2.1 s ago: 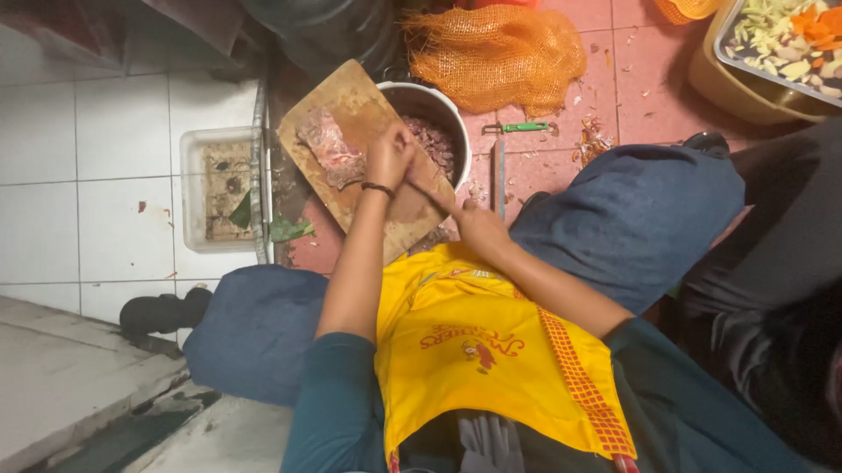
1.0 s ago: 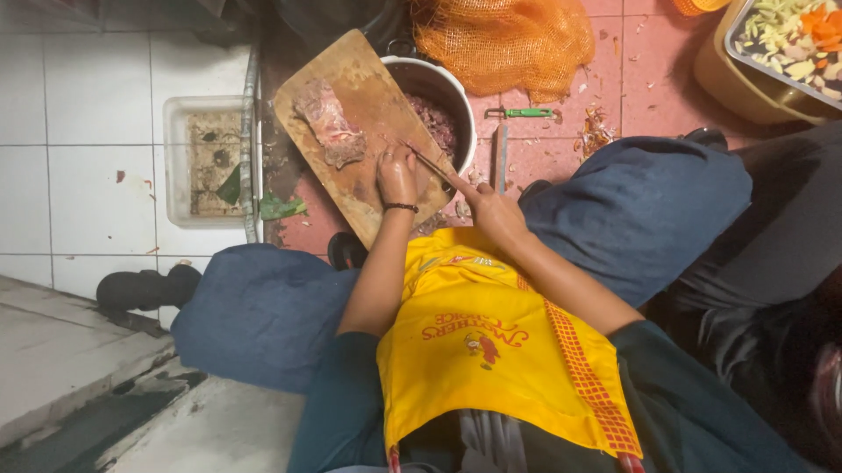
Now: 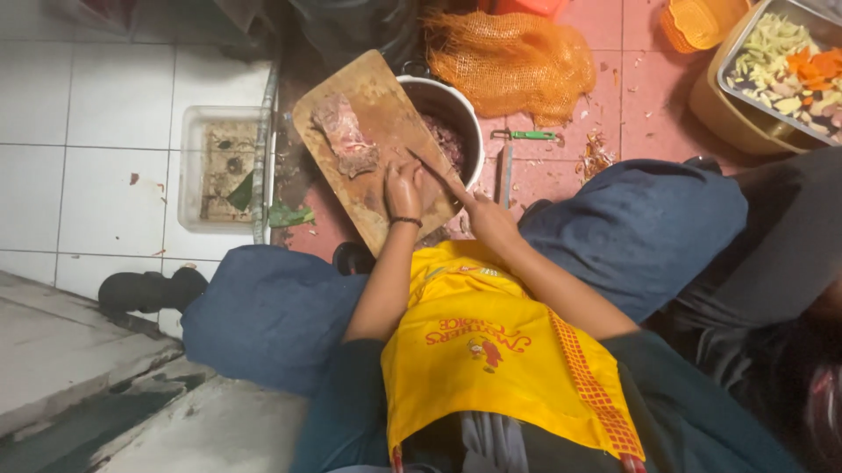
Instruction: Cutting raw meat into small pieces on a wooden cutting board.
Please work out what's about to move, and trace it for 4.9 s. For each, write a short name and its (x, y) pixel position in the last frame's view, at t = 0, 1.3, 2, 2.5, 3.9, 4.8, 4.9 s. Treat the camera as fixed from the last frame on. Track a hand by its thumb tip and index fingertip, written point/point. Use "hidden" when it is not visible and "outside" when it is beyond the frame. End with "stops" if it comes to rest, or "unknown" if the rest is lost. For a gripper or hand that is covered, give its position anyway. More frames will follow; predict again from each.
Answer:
red-handled kitchen knife: (441, 177) (451, 178) (477, 157) (455, 169) (417, 169) (422, 174) (414, 167)
strip of raw meat: (358, 162) (358, 162) (352, 156) (409, 181) (403, 163) stops
left hand: (418, 173)/(418, 164) (410, 176)/(411, 166) (376, 164)/(367, 150) (406, 171)/(397, 160) (403, 161)/(401, 160) (403, 157)/(402, 148) (401, 159)/(400, 148)
right hand: (478, 212)/(453, 180) (482, 217)/(460, 181) (493, 195)/(485, 162) (474, 208)/(465, 174) (448, 200)/(422, 167) stops

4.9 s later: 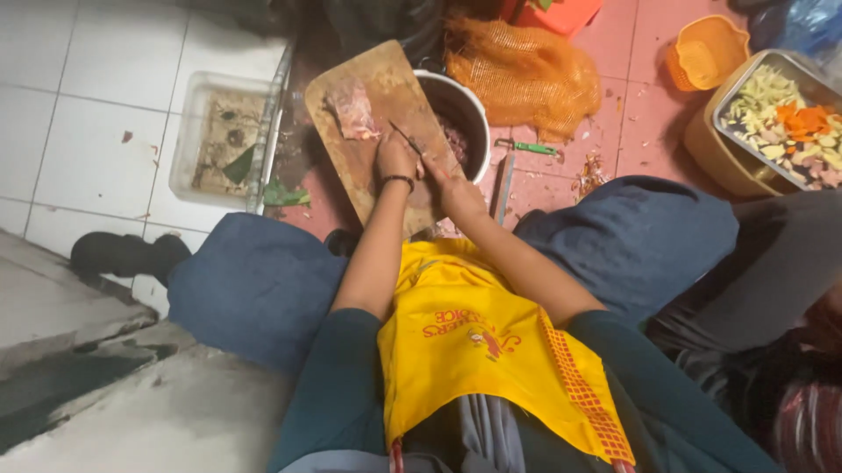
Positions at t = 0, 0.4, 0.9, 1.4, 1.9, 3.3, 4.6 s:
red-handled kitchen knife: (422, 155) (436, 162) (432, 163) (439, 181) (463, 177) (443, 195) (427, 175)
strip of raw meat: (413, 156) (418, 153) (417, 156) (370, 153) stops
left hand: (408, 147)/(408, 136) (408, 139)/(409, 136) (408, 148)/(405, 137) (348, 128)/(350, 129) (430, 164)/(425, 153) (416, 173)/(409, 165) (419, 174)/(412, 166)
right hand: (450, 189)/(427, 155) (464, 196)/(441, 162) (461, 201)/(441, 165) (458, 236)/(455, 193) (483, 215)/(486, 203) (468, 233)/(473, 226) (442, 207)/(448, 204)

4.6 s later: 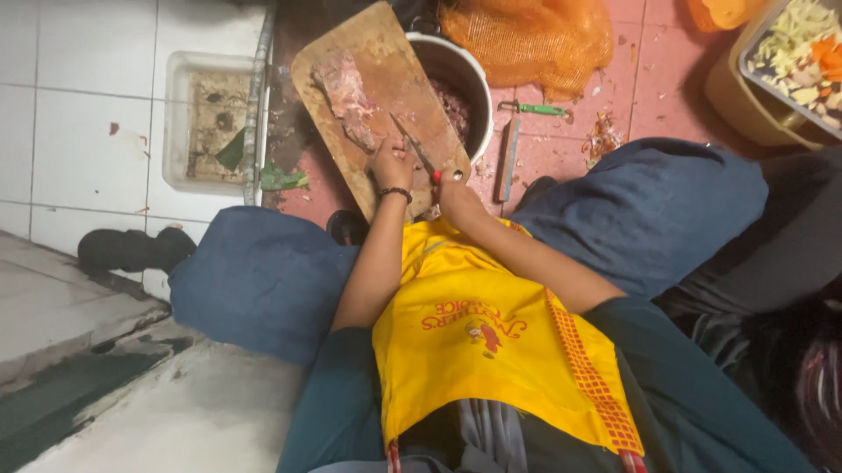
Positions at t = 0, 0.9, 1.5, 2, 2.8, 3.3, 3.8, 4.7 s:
red-handled kitchen knife: (421, 154) (465, 157) (454, 165) (433, 142) (443, 157) (425, 145) (447, 155) (448, 168)
strip of raw meat: (400, 150) (422, 142) (421, 145) (416, 139) (413, 146) stops
left hand: (413, 153)/(405, 145) (423, 144)/(420, 128) (425, 152)/(424, 134) (423, 146)/(421, 135) (418, 156)/(417, 135) (417, 150)/(415, 139) stops
right hand: (440, 187)/(446, 182) (482, 188)/(492, 185) (475, 193)/(484, 188) (461, 175)/(462, 170) (468, 183)/(473, 183) (453, 170)/(456, 168) (474, 187)/(478, 181) (476, 199)/(482, 195)

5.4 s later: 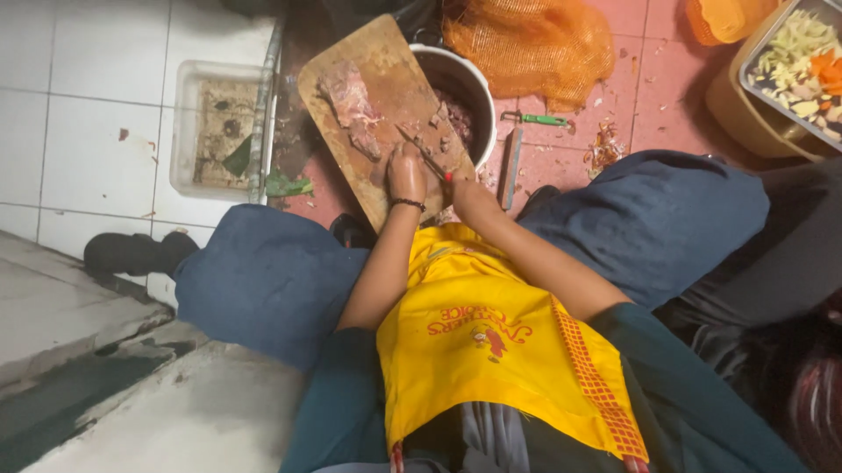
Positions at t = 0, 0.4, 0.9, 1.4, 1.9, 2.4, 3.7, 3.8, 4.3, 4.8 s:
red-handled kitchen knife: (430, 159) (448, 180) (438, 173) (477, 151) (469, 154) (441, 171) (435, 169) (444, 183) stops
strip of raw meat: (364, 142) (364, 142) (369, 139) (423, 157) (408, 154) (419, 164) (415, 157) (418, 164) (418, 161) (371, 143)
left hand: (418, 156)/(416, 150) (417, 156)/(407, 146) (364, 137)/(350, 124) (419, 157)/(412, 141) (415, 150)/(407, 143) (417, 158)/(409, 135) (411, 150)/(406, 143) (413, 150)/(407, 141) (411, 147)/(404, 138) (384, 139)/(374, 135)
right hand: (459, 187)/(460, 184) (471, 212)/(480, 206) (465, 200)/(471, 192) (490, 178)/(501, 177) (485, 187)/(498, 183) (463, 208)/(470, 202) (454, 199)/(463, 197) (461, 214)/(472, 206) (460, 217)/(469, 209) (454, 221)/(470, 209)

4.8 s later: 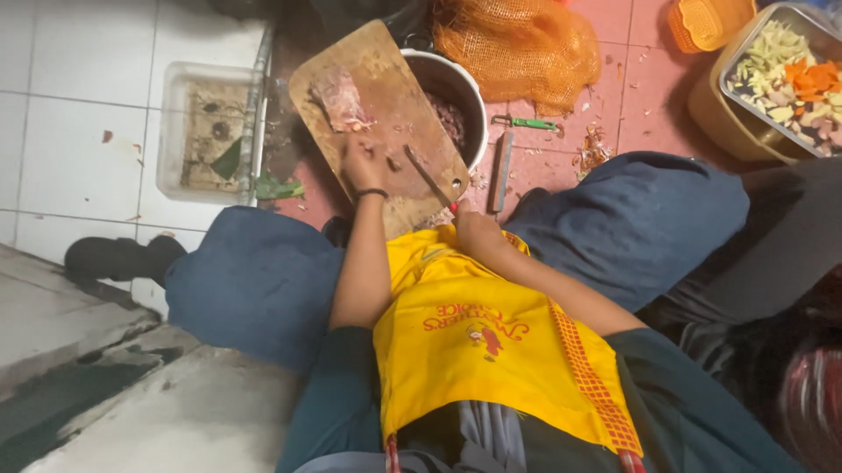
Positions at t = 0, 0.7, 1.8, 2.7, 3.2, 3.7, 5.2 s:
red-handled kitchen knife: (435, 185) (463, 175) (460, 165) (453, 181) (457, 185) (449, 178) (453, 170)
strip of raw meat: (393, 163) (423, 162) (424, 162) (408, 157) (426, 161) (413, 149) (423, 162)
left hand: (379, 145)/(370, 141) (435, 162)/(428, 157) (430, 163)/(425, 155) (411, 161)/(407, 151) (429, 160)/(426, 153) (414, 155)/(406, 147) (428, 164)/(425, 157)
right hand: (448, 226)/(464, 214) (478, 208)/(488, 207) (481, 198)/(488, 193) (478, 207)/(483, 204) (482, 214)/(488, 210) (474, 208)/(479, 202) (477, 200)/(483, 198)

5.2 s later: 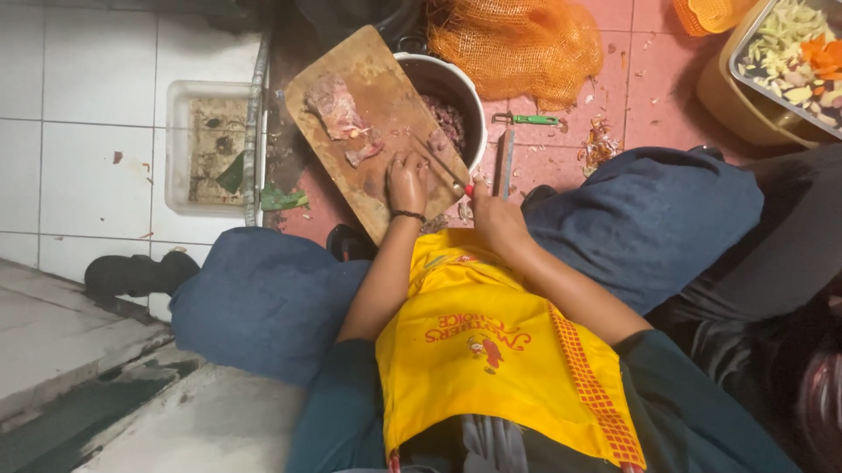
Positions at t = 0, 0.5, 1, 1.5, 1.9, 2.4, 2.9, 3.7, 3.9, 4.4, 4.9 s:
red-handled kitchen knife: (449, 171) (436, 171) (450, 176) (435, 170) (446, 188) (439, 193) (475, 153) (450, 167) (450, 174) (440, 169) (455, 174)
strip of raw meat: (363, 152) (363, 152) (363, 152) (363, 152) (363, 152) (361, 152) (355, 152) (413, 160) stops
left hand: (424, 166)/(420, 159) (419, 163)/(418, 159) (416, 163)/(415, 158) (415, 160)/(414, 158) (407, 164)/(405, 154) (380, 154)/(382, 151) (358, 149)/(357, 141) (422, 161)/(418, 149) stops
right hand: (475, 200)/(482, 197) (463, 202)/(464, 191) (475, 205)/(482, 202) (456, 202)/(460, 197) (475, 214)/(479, 211) (470, 216)/(476, 212) (490, 186)/(504, 165) (474, 199)/(482, 196) (474, 203)/(480, 202) (472, 200)/(471, 190) (481, 204)/(487, 198)

